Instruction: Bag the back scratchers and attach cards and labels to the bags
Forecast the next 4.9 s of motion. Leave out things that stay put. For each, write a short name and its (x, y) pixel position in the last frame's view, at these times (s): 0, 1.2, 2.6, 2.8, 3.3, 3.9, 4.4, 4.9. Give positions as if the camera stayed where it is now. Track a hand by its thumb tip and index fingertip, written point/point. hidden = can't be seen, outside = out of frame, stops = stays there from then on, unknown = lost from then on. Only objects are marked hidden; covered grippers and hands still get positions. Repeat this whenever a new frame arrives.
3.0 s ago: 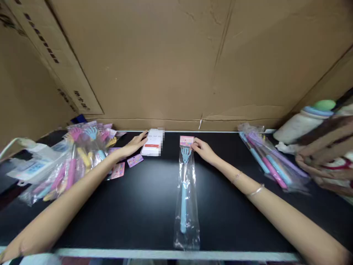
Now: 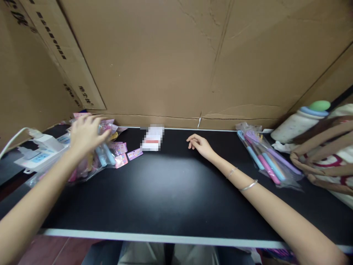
bagged purple back scratcher: (274, 153) (274, 153) (270, 151) (255, 151) (210, 149) (191, 154) stops
left hand: (113, 130)/(109, 118) (180, 153)/(185, 150) (180, 154)/(185, 150) (180, 154)/(185, 150) (179, 152)/(184, 149) (189, 156)/(189, 157) (186, 155)/(188, 157) (186, 153)/(184, 155)
right hand: (190, 141)/(188, 141) (199, 142)/(196, 140) (261, 138)/(269, 140) unknown

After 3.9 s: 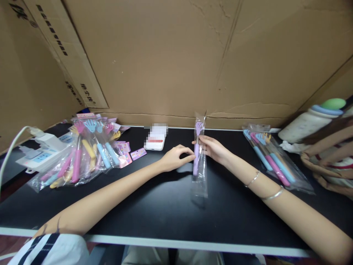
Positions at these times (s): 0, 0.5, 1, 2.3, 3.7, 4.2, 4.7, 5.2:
bagged purple back scratcher: (197, 155) (197, 154) (196, 155) (196, 159) (191, 165) (192, 174) stops
left hand: (195, 157)/(195, 158) (192, 156)/(193, 158) (191, 154)/(189, 156) (196, 163)/(198, 153) (187, 159)/(192, 158) (188, 164)/(193, 166) (148, 145)/(146, 145) (145, 154)/(140, 151)
right hand: (198, 138)/(198, 139) (197, 140)/(195, 139) (196, 141)/(197, 139) (202, 147)/(193, 147) (196, 155)/(192, 156) (197, 160)/(193, 161) (203, 144)/(201, 144) (201, 146)/(199, 146)

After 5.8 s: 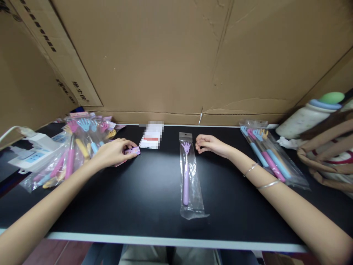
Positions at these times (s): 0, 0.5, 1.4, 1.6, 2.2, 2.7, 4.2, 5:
bagged purple back scratcher: (186, 173) (186, 173) (186, 173) (186, 173) (186, 181) (184, 186) (182, 193) (184, 191)
small purple header card with white back: (133, 152) (169, 142) (190, 134) (190, 134) (197, 132) (197, 131) (192, 132) (190, 134)
left hand: (137, 152)/(136, 148) (172, 146)/(173, 138) (192, 137)/(192, 128) (192, 138)/(194, 128) (187, 145)/(186, 136) (186, 145)/(186, 142) (184, 135)/(183, 135) (186, 136)/(185, 133)
right hand: (196, 144)/(198, 144) (195, 143)/(192, 140) (189, 144)/(191, 135) (189, 144)/(191, 135) (195, 139)/(200, 131) (195, 139)/(199, 132) (191, 140)/(193, 133) (188, 142)/(196, 134)

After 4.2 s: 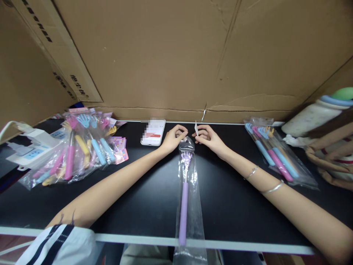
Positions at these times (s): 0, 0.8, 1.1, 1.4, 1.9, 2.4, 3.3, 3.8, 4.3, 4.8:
bagged purple back scratcher: (185, 191) (187, 190) (187, 186) (186, 184) (185, 181) (186, 181) (185, 180) (185, 181) stops
small purple header card with white back: (196, 129) (195, 132) (197, 129) (197, 129) (198, 129) (194, 132) (191, 129) stops
right hand: (195, 137)/(197, 130) (192, 140)/(200, 131) (194, 137)/(202, 129) (195, 137)/(202, 128) (198, 135)/(202, 125) (195, 138)/(197, 127) (190, 130)/(191, 133) stops

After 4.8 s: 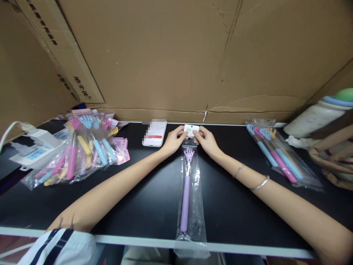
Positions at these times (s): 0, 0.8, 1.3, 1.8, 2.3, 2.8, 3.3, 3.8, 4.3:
small purple header card with white back: (191, 130) (191, 132) (190, 132) (189, 134) (190, 136) (190, 137) (189, 139) (189, 141) (188, 142)

